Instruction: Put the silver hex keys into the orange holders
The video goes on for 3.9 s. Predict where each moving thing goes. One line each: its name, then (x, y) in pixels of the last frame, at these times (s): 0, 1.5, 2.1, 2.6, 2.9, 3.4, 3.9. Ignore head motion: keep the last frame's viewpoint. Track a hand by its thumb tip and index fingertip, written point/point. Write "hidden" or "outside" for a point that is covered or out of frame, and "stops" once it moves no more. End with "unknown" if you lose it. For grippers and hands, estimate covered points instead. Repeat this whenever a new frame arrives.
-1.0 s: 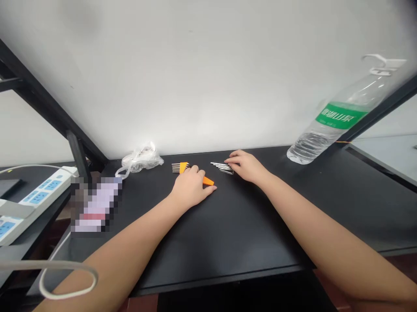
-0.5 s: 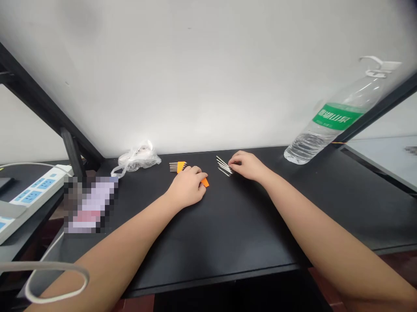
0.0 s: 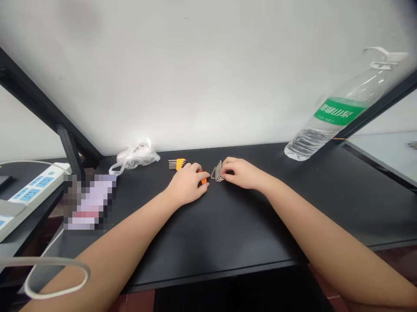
single silver hex key: hidden hidden (218, 175) (219, 176) (219, 176) (227, 181) (219, 168)
left hand: (208, 184)/(209, 178) (199, 185)/(212, 184) (201, 181)/(207, 169) (202, 181)/(207, 167) (202, 181)/(207, 167) (203, 183)/(208, 170) (204, 182)/(206, 167)
right hand: (225, 176)/(224, 179) (220, 183)/(221, 186) (222, 184)/(224, 189) (213, 185)/(220, 185) (225, 183)/(227, 187) (234, 184)/(236, 185) (225, 174)/(226, 174)

